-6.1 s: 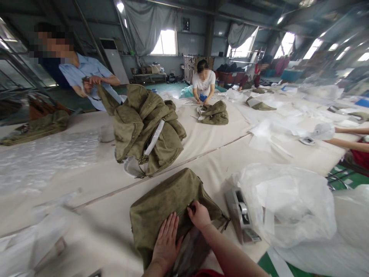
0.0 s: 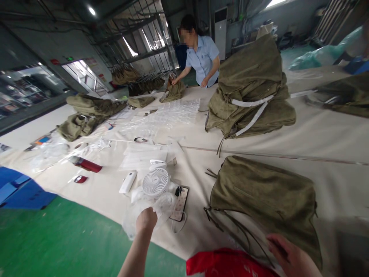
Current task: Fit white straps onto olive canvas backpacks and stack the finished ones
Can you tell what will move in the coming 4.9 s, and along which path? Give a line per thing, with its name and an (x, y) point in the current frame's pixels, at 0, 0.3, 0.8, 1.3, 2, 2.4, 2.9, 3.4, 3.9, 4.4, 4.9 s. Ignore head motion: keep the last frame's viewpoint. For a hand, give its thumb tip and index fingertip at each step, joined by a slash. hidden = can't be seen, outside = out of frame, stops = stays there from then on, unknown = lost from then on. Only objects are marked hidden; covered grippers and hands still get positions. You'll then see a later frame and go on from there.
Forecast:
small white paper piece: hidden hidden hidden (244, 215) (241, 210) (234, 209) (235, 213) (262, 212) (276, 216) (278, 216) (265, 211)
small white paper piece: hidden hidden hidden hidden (249, 219) (329, 229) (327, 234) (326, 239) hidden hidden hidden
left hand: (154, 213)/(154, 213) (156, 210)/(158, 208) (168, 204)/(167, 208) (246, 219)/(242, 219) (242, 208)/(239, 213) (236, 206)/(231, 207) (238, 211)/(237, 211) (264, 207)/(262, 209) (274, 211)/(276, 216) (274, 211)/(276, 217) (262, 205)/(263, 209)
right hand: (268, 244)/(265, 243) (266, 241)/(263, 242) (263, 235)/(260, 235) (247, 221)/(246, 225) (250, 219)/(248, 221) (335, 235)/(326, 228) (337, 240)/(329, 232) (283, 217)/(282, 216) (287, 217)/(280, 213) (284, 218)/(280, 214) (273, 211)/(268, 210)

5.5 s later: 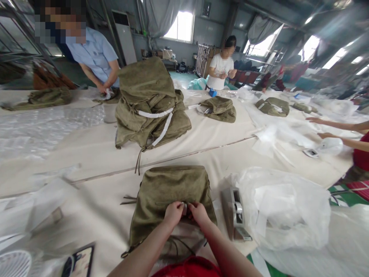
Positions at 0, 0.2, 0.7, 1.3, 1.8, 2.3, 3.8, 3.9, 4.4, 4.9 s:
right hand: (189, 205)/(188, 210) (185, 205)/(187, 209) (187, 206)/(189, 208) (186, 205)/(187, 208) (187, 203)/(186, 207) (186, 204)/(185, 208) (191, 207)/(191, 215) (205, 209)/(204, 215) (246, 232)/(244, 234) (248, 247)/(247, 253)

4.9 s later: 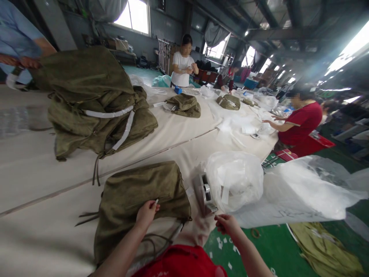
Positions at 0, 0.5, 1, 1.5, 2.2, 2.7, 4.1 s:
piece of clear tape: (215, 216) (183, 202) (157, 204) (158, 205) hidden hidden hidden
left hand: (156, 202)/(158, 203) (154, 208)/(157, 203) (152, 208)/(154, 199) (152, 207)/(155, 201) (153, 206)/(157, 205) (154, 207)/(156, 205) (150, 212)/(154, 207)
right hand: (216, 217)/(215, 222) (183, 201)/(183, 206) (157, 203)/(157, 206) (160, 205)/(158, 208) (156, 208)/(158, 212) (153, 206)/(157, 211) (156, 206)/(158, 210)

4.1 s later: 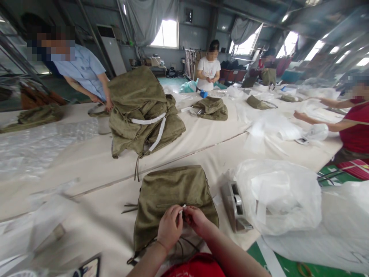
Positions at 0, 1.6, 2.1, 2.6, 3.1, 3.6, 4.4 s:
left hand: (179, 213)/(183, 209) (189, 197)/(189, 199) (190, 194)/(195, 188) (193, 198)/(195, 192) (194, 196)/(198, 191) (174, 212)/(171, 196) (173, 211)/(172, 197)

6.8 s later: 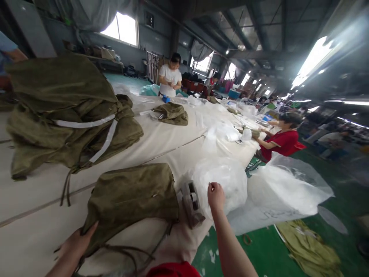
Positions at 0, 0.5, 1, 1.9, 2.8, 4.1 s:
olive canvas bag: hidden (136, 198) (135, 201) hidden (117, 214) (125, 208)
long white strip: hidden hidden (103, 254) outside outside outside

